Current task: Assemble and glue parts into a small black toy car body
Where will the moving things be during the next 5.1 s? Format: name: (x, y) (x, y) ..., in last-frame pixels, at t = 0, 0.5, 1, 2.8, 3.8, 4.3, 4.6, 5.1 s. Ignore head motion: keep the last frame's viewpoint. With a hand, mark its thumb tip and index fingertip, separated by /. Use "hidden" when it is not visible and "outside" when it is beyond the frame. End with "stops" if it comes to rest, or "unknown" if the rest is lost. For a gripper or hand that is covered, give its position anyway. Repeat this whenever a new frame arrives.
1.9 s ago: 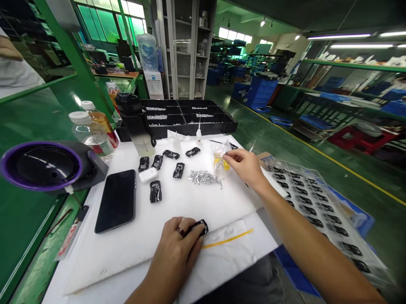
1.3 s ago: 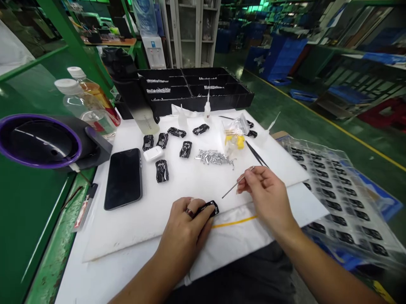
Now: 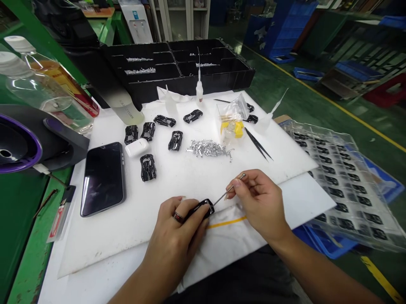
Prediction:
black toy car body: (202, 209) (200, 210) (200, 210) (140, 299) (176, 253) stops
thin metal rod: (228, 191) (246, 134) (229, 127) stops
left hand: (202, 217)/(210, 204) (202, 217)/(210, 206) (201, 218)/(210, 207) outside/(141, 292) (183, 256)/(178, 234) stops
right hand: (233, 180)/(238, 184) (265, 118)/(263, 122) (239, 125)/(243, 117) (236, 178)/(235, 173) (234, 177)/(231, 173) (234, 176)/(232, 174) (235, 176)/(233, 174) (267, 160)/(269, 149)

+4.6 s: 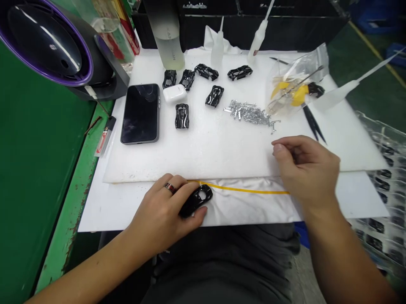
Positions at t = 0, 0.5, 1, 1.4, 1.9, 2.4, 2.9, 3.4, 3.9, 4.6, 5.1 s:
black toy car body: (196, 199) (196, 201) (196, 198) (201, 207) (232, 204) (231, 202) (231, 201) (230, 201) (230, 200) (230, 200) (234, 212)
black tweezers: (313, 122) (313, 122) (317, 125) (384, 112) (326, 178) (297, 184) (289, 185) (287, 183) (289, 185) (289, 184) (388, 178)
left hand: (200, 202)/(201, 186) (200, 202)/(201, 186) (198, 201)/(201, 184) (203, 194)/(213, 196) (230, 190)/(239, 185) (231, 188)/(237, 177) (232, 185)/(237, 176) (230, 184)/(235, 176) (234, 186)/(237, 176) (235, 186)/(238, 175) (247, 202)/(241, 186)
right hand: (277, 147)/(274, 145) (337, 132)/(350, 118) (321, 137)/(323, 136) (364, 141)/(356, 124) (276, 203)/(289, 186) (244, 181)/(252, 178) (241, 179)/(248, 181) (240, 178)/(246, 181) (239, 180)/(244, 183) (239, 179)/(244, 180) (312, 167)/(319, 165)

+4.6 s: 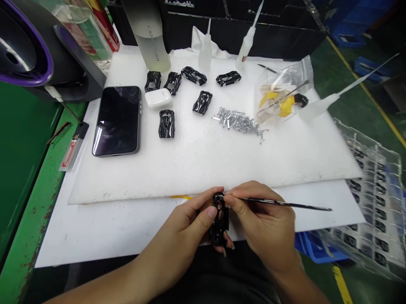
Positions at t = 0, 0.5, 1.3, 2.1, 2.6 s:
black toy car body: (219, 219) (223, 234) (232, 243) (219, 244) (218, 243)
black tweezers: (278, 203) (374, 203) (340, 169) stops
left hand: (224, 205)/(227, 188) (235, 225)/(230, 201) (244, 270)/(235, 233) (248, 287)/(212, 247) (249, 287)/(212, 245)
right hand: (228, 196)/(232, 198) (300, 186)/(307, 183) (287, 160)/(292, 160) stops

